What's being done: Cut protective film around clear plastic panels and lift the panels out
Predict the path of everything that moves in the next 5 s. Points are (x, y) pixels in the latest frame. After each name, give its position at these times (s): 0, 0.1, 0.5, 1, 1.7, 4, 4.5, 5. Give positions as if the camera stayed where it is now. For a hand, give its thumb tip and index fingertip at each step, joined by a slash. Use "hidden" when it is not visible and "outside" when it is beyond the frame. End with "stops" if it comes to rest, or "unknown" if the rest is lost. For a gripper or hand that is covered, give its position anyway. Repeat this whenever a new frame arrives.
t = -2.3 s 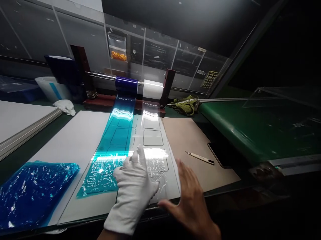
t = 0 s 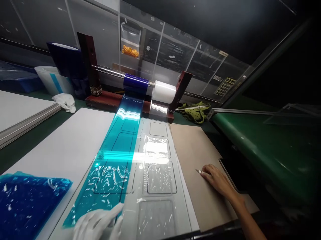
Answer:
slim craft knife: (206, 175) (209, 172) (179, 193) (170, 194) (203, 202) (188, 173) (161, 154) (201, 168)
clear plastic panel: (155, 219) (155, 219) (155, 219) (155, 219) (159, 225) hidden hidden hidden
right hand: (203, 171)/(204, 173) (205, 170)/(204, 174) (167, 190)/(161, 190) (158, 193)/(154, 198) (192, 199)/(187, 200) (175, 170)/(172, 172) (152, 155)/(150, 159) (191, 165)/(188, 167)

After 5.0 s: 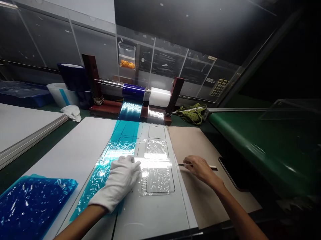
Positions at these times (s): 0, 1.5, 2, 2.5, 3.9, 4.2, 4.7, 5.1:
slim craft knife: (198, 167) hidden hidden (165, 180) (151, 190) (138, 192) (135, 221) (123, 217)
blue protective film strip on a roll: (123, 140) (122, 142) (123, 140) (109, 146) stops
panel covered in blue film: (98, 190) (98, 190) (98, 190) (98, 190) (110, 193) (111, 190) (100, 230) outside
left hand: (139, 168)/(138, 167) (124, 114)/(121, 115) (126, 119)/(123, 118) (93, 164)/(100, 152) (118, 211)/(98, 181) (100, 212)/(100, 182) outside/(51, 230) outside

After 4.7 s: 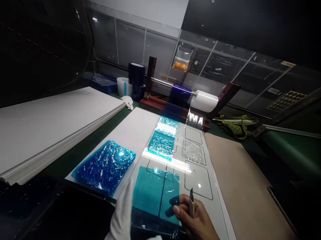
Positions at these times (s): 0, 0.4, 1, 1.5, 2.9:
slim craft knife: (192, 207) (185, 198) (187, 173) (182, 160) outside
blue protective film strip on a roll: (166, 133) (166, 133) (166, 133) (166, 132) (165, 159)
panel covered in blue film: (156, 200) (106, 166) stops
panel covered in blue film: (161, 145) (161, 145) (161, 145) (163, 147) (145, 233)
left hand: (151, 216)/(134, 182) (96, 152)/(96, 146) (114, 146)/(104, 132) (167, 153)/(166, 140) outside
right hand: (174, 205)/(175, 211) (173, 195)/(170, 187) (185, 171)/(183, 167) (178, 157)/(177, 161) outside

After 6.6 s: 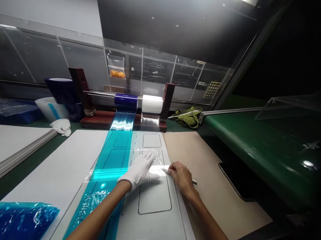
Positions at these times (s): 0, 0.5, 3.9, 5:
slim craft knife: (179, 176) (194, 174) (219, 204) (219, 204)
clear protective film strip on a roll: (151, 141) (149, 148) (148, 170) (148, 170)
left hand: (161, 178)/(157, 159) (145, 174)/(156, 168) unknown
right hand: (171, 169)/(169, 172) (191, 173)/(191, 174) unknown

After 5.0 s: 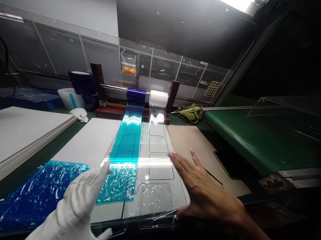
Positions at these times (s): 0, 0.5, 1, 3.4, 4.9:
large clear plastic sheet: (143, 187) (143, 188) (151, 185) (144, 180) (138, 175)
right hand: (177, 217)/(170, 156) (173, 232)/(171, 162) (180, 201)/(172, 154) outside (180, 187)/(184, 161)

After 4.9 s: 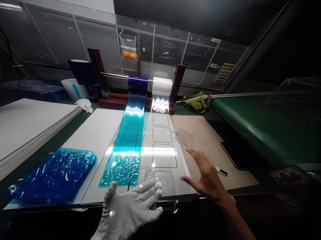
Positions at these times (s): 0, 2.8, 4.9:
large clear plastic sheet: (140, 163) (135, 158) hidden
left hand: (113, 179)/(154, 180) (157, 200)/(156, 164) (163, 212)/(158, 168)
right hand: (182, 176)/(187, 151) (190, 150)/(187, 152) outside

